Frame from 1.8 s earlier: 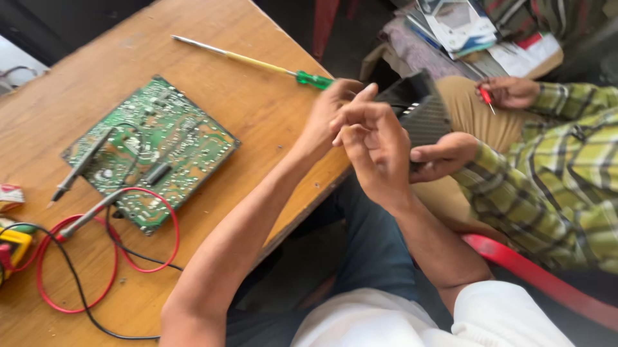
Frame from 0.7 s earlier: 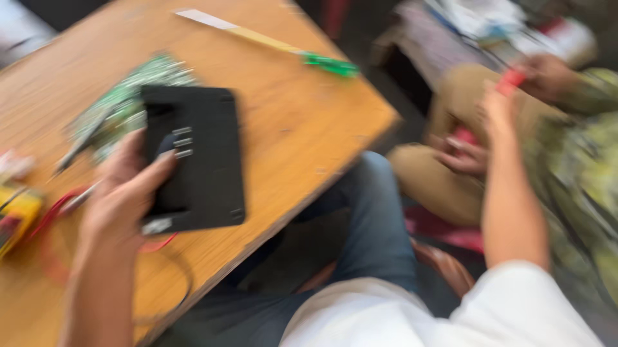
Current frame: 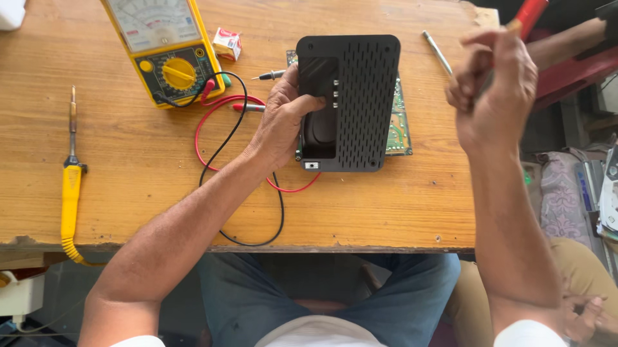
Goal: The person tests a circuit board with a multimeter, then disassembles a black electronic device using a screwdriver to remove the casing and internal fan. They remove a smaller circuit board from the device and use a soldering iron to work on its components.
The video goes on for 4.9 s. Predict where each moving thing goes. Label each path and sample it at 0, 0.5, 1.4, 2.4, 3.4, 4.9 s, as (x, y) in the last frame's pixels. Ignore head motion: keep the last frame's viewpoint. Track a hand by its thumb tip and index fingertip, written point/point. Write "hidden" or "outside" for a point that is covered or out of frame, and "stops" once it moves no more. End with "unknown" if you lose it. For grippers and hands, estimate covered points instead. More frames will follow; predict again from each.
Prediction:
black electronic device with internal circuit board: (348, 104) (272, 51) (320, 90) (324, 99) (324, 101) (316, 105)
small red-handled screwdriver: (521, 24) (329, 142) (466, 37) (415, 88) (389, 67) (299, 36)
large green circuit board: (388, 111) (335, 86) (265, 22) stops
left hand: (320, 103)/(324, 66) (232, 31)/(236, 6) (298, 62)/(303, 51) (307, 72)/(314, 64) (310, 74)/(315, 60) (315, 71)/(321, 54)
right hand: (516, 36)/(471, 59) (335, 154)/(330, 137) (460, 47)/(438, 66) (410, 106)/(464, 65) (390, 75)/(426, 42) (312, 46)/outside

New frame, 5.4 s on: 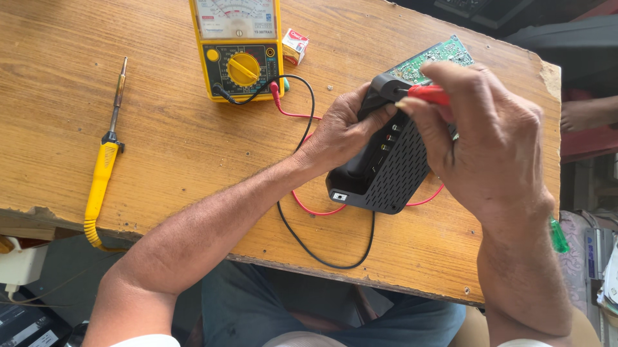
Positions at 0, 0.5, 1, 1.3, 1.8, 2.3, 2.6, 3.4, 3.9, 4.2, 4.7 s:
black electronic device with internal circuit board: (386, 147) (382, 148) (383, 147) (384, 147) (381, 149) (379, 148) (380, 144) (381, 129) (379, 123) stops
small red-handled screwdriver: (430, 94) (427, 91) (425, 87) (426, 83) (419, 83) (417, 87) (428, 96) (371, 169) (447, 142) (417, 195) (403, 214)
left hand: (393, 111)/(403, 95) (389, 111)/(398, 96) (388, 112)/(398, 94) (387, 110)/(398, 91) (383, 104)/(391, 69) (381, 102)/(389, 76) (379, 98)/(386, 76) (372, 90)/(379, 63) (364, 101)/(371, 55) (369, 98)/(378, 51) (371, 95)/(380, 53)
right hand: (410, 101)/(429, 73) (401, 83)/(413, 65) (411, 87)/(420, 59) (407, 76)/(418, 54) (396, 90)/(417, 59) (407, 89)/(414, 72) (423, 103)/(433, 88) (343, 206)/(362, 179) (433, 161)/(441, 153) (416, 201)/(429, 194) (400, 221)/(410, 211)

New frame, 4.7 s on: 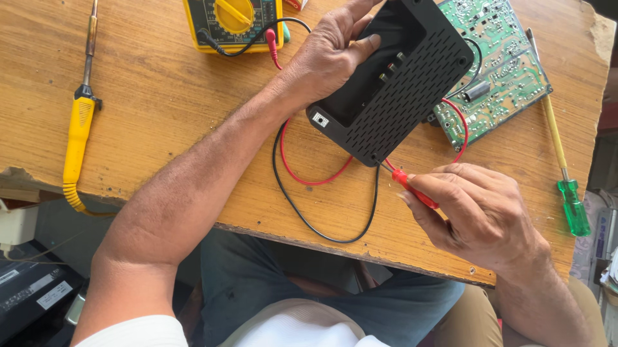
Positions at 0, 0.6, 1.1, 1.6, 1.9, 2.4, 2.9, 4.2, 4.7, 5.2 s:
black electronic device with internal circuit board: (390, 77) (393, 72) (406, 53) (406, 55) (403, 57) (377, 93) (389, 81) (380, 69) (376, 67) (372, 64)
small red-handled screwdriver: (408, 183) (396, 165) (406, 141) (401, 140) (405, 143) hidden hidden hidden (367, 156) (374, 150)
left hand: (381, 44)/outside (376, 41)/outside (396, 18)/outside (400, 17)/outside (393, 24)/outside (350, 51)/(377, 8) (407, 144)/(417, 28) (378, 125)/(407, 16) (404, 122)/(400, 11) (405, 115)/(392, 5)
right hand: (403, 191)/(416, 180) (394, 178)/(402, 166) (405, 154)/(423, 148) (398, 151)/(403, 123) (388, 154)/(402, 119) (377, 172)/(382, 157) (375, 173)/(383, 157) (367, 143)/(383, 134) (361, 163)/(367, 143) (363, 158)/(369, 138)

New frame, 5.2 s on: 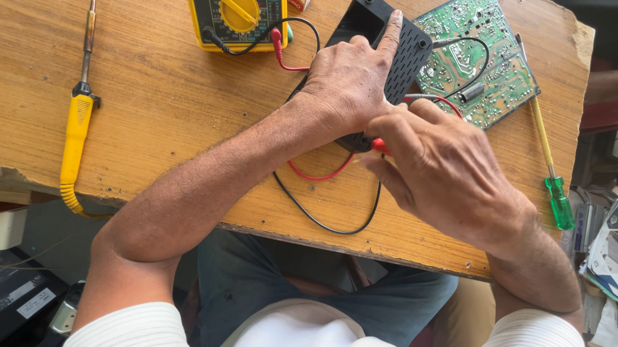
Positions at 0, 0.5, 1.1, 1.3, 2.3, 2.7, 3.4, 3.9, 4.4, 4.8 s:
black electronic device with internal circuit board: (372, 64) (372, 64) (372, 64) (372, 63) (373, 60) (372, 59) (374, 52) (366, 47) (359, 42) (365, 19)
black plastic casing cover: hidden hidden hidden hidden hidden hidden (361, 127) (361, 127) (364, 97) (366, 99)
small red-handled screwdriver: (380, 146) (384, 141) (377, 144) (375, 141) (375, 142) (374, 143) (391, 137) (522, 71) (408, 125) (416, 114)
left hand: (403, 113)/(391, 7) (403, 116)/(392, 9) (403, 111)/(391, 6) (407, 114)/(388, 7) (400, 112)/(390, 1) (403, 111)/outside (402, 100)/outside (398, 55)/outside (398, 18)/outside outside/(386, 9)
right hand: (369, 153)/(376, 134) (367, 144)/(379, 128) (365, 158)/(373, 129) (369, 147)/(374, 128) (372, 141)/(372, 119) (370, 152)/(369, 124) (370, 134)/(381, 114) (535, 58)/(526, 57) (376, 120)/(394, 92) (394, 106)/(400, 93)

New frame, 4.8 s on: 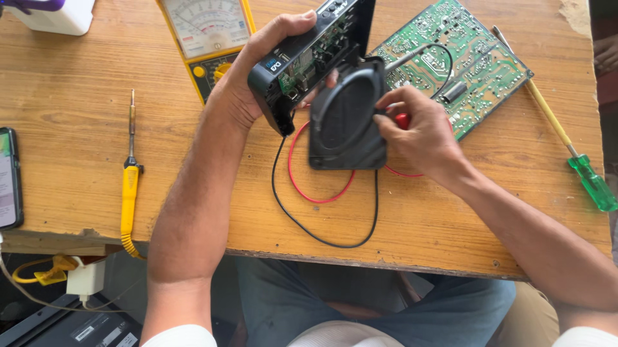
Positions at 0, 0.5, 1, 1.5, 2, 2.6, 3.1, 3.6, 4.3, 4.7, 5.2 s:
black electronic device with internal circuit board: (314, 58) (314, 50) (318, 49) (322, 52) (307, 44) (305, 42) (319, 46) (333, 56) (332, 57) (339, 71) (343, 90)
black plastic casing cover: (348, 118) (419, 125) (426, 129) (499, 76) (494, 92) (452, 113) (445, 118) (486, 103) (468, 104) (480, 82) (480, 82)
small red-handled screwdriver: (401, 120) (486, 121) (486, 119) (568, 87) (559, 94) (524, 102) (517, 106) (547, 97) (513, 90) (489, 94) (457, 99)
left hand: (304, 16)/(334, 45) (295, 1)/(341, 31) (293, 4)/(344, 34) (295, 6)/(348, 36) outside/(335, 10) outside/(330, 9) (284, 13)/(340, 10) (300, 32)/(357, 33) (297, 42)/(358, 26) (310, 50)/(363, 41) (328, 67)/(372, 67)
right hand: (378, 118)/(382, 106) (460, 120)/(457, 110) (461, 122)/(457, 117) (535, 77)/(543, 78) (533, 95)/(536, 86) (497, 104)/(498, 76) (491, 107)/(486, 82) (525, 100)/(527, 84) (480, 80)/(493, 66) (418, 89)/(421, 59) (419, 106)/(424, 90)

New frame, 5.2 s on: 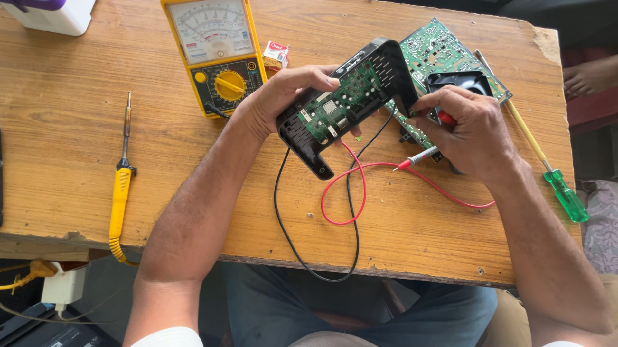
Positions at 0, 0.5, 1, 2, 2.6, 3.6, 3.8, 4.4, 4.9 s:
black electronic device with internal circuit board: (343, 104) (348, 104) (345, 102) (351, 98) (353, 90) (364, 82) (366, 81) (313, 54) (277, 43)
small red-handled screwdriver: (446, 118) (444, 126) (444, 130) (472, 114) (443, 129) (422, 137) (424, 138) (415, 154) hidden
left hand: (331, 83)/(370, 84) (335, 83)/(367, 82) (344, 65)/(373, 87) (340, 61)/(371, 75) (343, 55)/(376, 70) (357, 50)/(371, 64) (349, 50)/(382, 63) (279, 2)/(334, 11) outside
right hand: (411, 122)/(416, 107) (415, 127)/(421, 114) (422, 121)/(422, 106) (446, 102)/(444, 99) (420, 129)/(409, 125) (397, 136)/(388, 125) (396, 136)/(389, 131) (384, 155)/(381, 148) (336, 192)/(322, 176)

